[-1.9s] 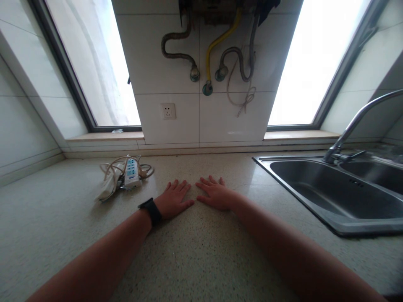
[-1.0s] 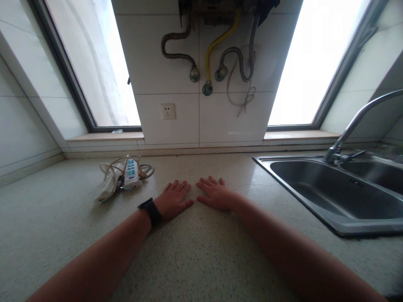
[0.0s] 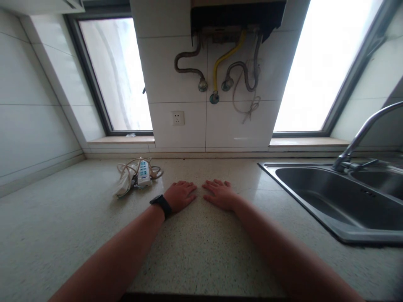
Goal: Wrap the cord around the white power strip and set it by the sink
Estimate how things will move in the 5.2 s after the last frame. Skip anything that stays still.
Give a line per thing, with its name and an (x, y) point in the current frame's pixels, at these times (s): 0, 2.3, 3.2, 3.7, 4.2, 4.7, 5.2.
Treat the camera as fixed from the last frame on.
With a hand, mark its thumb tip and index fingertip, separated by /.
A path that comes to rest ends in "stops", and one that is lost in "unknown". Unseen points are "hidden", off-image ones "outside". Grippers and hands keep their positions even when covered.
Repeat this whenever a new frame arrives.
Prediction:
white power strip with cord: (125, 182) (125, 182) (124, 176) (120, 173) (148, 169) (190, 162) (191, 168)
left hand: (197, 197)/(198, 188) (212, 210)/(219, 204) (137, 181)/(122, 178) (132, 176)/(116, 168) unknown
right hand: (204, 197)/(203, 186) (198, 208)/(194, 187) (203, 203)/(199, 192) (204, 204)/(200, 192) (204, 202)/(201, 189) (189, 215)/(190, 177) (208, 184)/(202, 184)

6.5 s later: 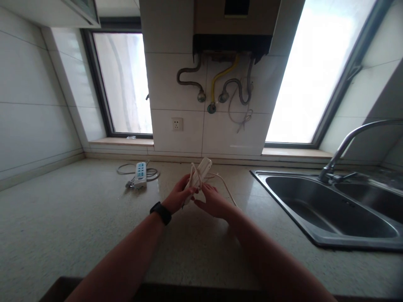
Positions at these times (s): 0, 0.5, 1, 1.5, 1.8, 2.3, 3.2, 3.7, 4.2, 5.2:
white power strip with cord: (198, 177) (202, 183) (201, 183) (175, 170) (185, 176) (187, 178) (172, 170) (181, 177) (185, 173) (266, 158)
left hand: (196, 189)/(197, 175) (194, 198)/(198, 177) (194, 188)/(197, 174) (171, 171)/(180, 167) (185, 178)/(189, 174) (187, 177)/(190, 175) (169, 168)/(178, 169) (180, 176)/(185, 176) (188, 182)/(185, 168) (199, 191)/(189, 194)
right hand: (196, 200)/(195, 189) (223, 170)/(222, 181) (227, 168)/(226, 176) (218, 183)/(212, 179) (213, 188)/(212, 175) (206, 194)/(207, 177) (224, 185)/(234, 181) (226, 180)/(225, 181) (210, 184)/(217, 165) (250, 161)/(243, 160)

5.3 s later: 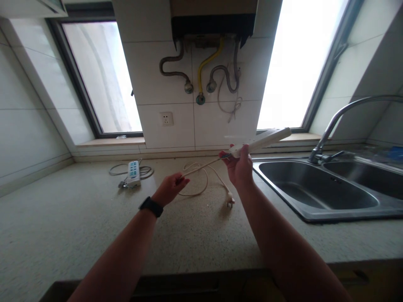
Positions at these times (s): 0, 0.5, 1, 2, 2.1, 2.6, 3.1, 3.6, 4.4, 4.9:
white power strip with cord: (261, 142) (304, 145) (232, 162) (213, 166) (212, 164) (214, 163) (214, 170) (215, 168) (217, 163) (216, 174)
left hand: (189, 182)/(179, 186) (166, 172)/(162, 178) (147, 167)/(147, 173) (164, 168)/(159, 178) (164, 169)/(160, 178) (170, 173)/(166, 180) (153, 169)/(149, 175) (162, 170)/(161, 174) (160, 170)/(156, 176) (156, 168)/(156, 169)
right hand: (248, 145)/(240, 146) (293, 146)/(279, 147) (235, 161)/(228, 165) (210, 166)/(209, 167) (206, 168)/(204, 167) (200, 176)/(205, 186) unknown

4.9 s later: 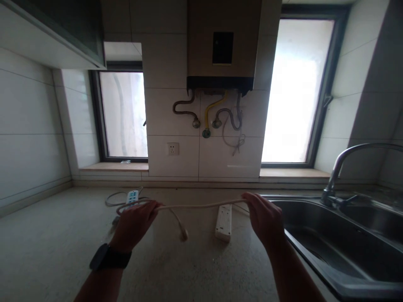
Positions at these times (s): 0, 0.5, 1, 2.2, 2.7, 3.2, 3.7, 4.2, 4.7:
left hand: (158, 208)/(157, 208) (163, 221)/(156, 224) (153, 209)/(148, 221) (146, 203)/(145, 210) (153, 202)/(152, 213) (178, 230)/(171, 242) (181, 231)/(174, 235) (175, 215)/(175, 221) (163, 206)/(173, 216)
right hand: (244, 201)/(240, 197) (254, 196)/(252, 192) (235, 201)/(235, 206) (296, 194)/(286, 196) unknown

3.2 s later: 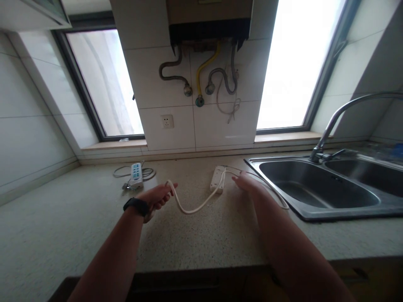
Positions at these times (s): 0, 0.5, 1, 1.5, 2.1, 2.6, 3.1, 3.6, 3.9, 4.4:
left hand: (177, 186)/(173, 195) (180, 186)/(175, 190) (173, 174)/(174, 180) (162, 168)/(172, 176) (169, 180)/(172, 169) (159, 181)/(162, 177) (157, 178)/(160, 175) (178, 212)/(183, 202) (168, 187)/(167, 184) (179, 194)/(178, 194)
right hand: (231, 174)/(237, 173) (226, 179)/(229, 173) (216, 184)/(208, 175) (209, 189)/(210, 188) (207, 188)/(214, 194) (216, 177)/(222, 186) (217, 177)/(223, 185) (214, 186)/(221, 182) (217, 184)/(224, 180) (226, 173)/(228, 173)

